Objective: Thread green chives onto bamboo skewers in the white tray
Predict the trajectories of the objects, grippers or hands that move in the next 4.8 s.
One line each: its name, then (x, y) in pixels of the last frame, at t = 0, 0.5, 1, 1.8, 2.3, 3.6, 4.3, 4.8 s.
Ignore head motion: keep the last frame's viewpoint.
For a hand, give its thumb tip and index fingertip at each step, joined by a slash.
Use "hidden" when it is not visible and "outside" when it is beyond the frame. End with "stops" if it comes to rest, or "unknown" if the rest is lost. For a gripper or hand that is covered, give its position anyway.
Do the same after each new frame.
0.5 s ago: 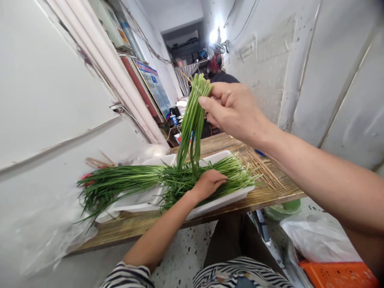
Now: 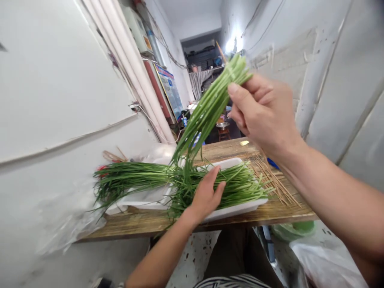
bamboo skewer threaded with green chives: (209, 110) (219, 164) (220, 194) (230, 193) stops
right hand: (226, 86)/(227, 98) (252, 160)/(259, 184) (247, 192)/(253, 206) (248, 185)/(254, 201) (248, 187)/(255, 203) (248, 188)/(254, 204) (248, 188)/(254, 204) (251, 194)/(257, 210)

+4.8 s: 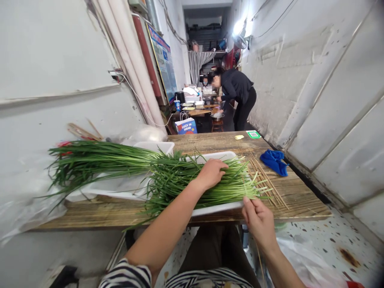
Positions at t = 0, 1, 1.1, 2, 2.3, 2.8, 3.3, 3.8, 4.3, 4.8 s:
left hand: (225, 172)/(230, 170) (232, 183)/(228, 178) (229, 180)/(229, 178) (215, 170)/(216, 171) (223, 176)/(223, 179) (232, 171)/(234, 173) (235, 171)/(237, 173) stops
right hand: (244, 198)/(248, 215) (244, 196)/(248, 214) (244, 197)/(248, 214) (244, 197)/(247, 213) (243, 196)/(247, 213) (242, 191)/(248, 210) stops

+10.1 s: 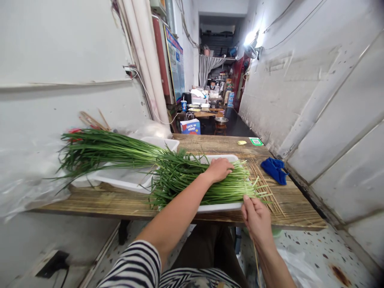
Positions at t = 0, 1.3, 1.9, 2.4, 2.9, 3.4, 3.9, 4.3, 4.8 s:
left hand: (231, 170)/(234, 170) (231, 173)/(231, 173) (231, 172)/(235, 170) (232, 171)/(230, 172) (233, 169)/(234, 170) (237, 174)/(239, 175) stops

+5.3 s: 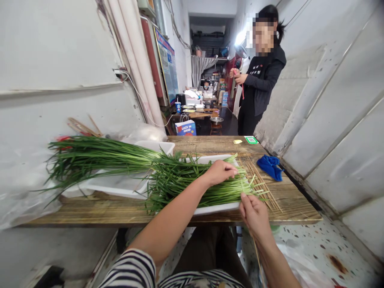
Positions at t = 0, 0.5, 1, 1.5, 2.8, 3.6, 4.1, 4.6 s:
left hand: (238, 173)/(238, 177) (238, 178)/(239, 180) (231, 175)/(232, 174) (230, 175)/(232, 175) (237, 174)/(237, 175) (236, 174)/(237, 175) (236, 177)/(239, 179) (230, 169)/(234, 170)

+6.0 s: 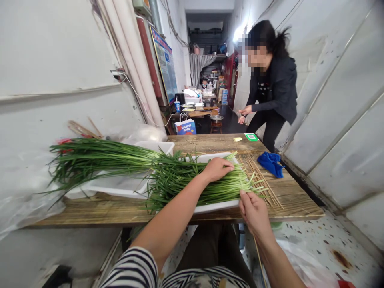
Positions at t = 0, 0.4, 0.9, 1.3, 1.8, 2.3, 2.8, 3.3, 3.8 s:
bamboo skewer threaded with green chives: (218, 190) (218, 191) (218, 190) (218, 191) (217, 189) (218, 188) (213, 186) (207, 177) (198, 174)
left hand: (233, 169)/(235, 169) (235, 170)/(236, 171) (235, 171)/(237, 171) (235, 173)/(237, 173) (230, 169)/(235, 168) (222, 174)/(227, 173) (222, 167)/(228, 165) (220, 166)/(223, 152) (214, 150)/(214, 146)
right hand: (240, 190)/(244, 207) (240, 189)/(244, 207) (240, 189)/(244, 207) (240, 189)/(243, 207) (240, 191)/(243, 208) (241, 188)/(246, 207) (238, 177)/(245, 196) (229, 159)/(224, 163) (210, 167)/(212, 157)

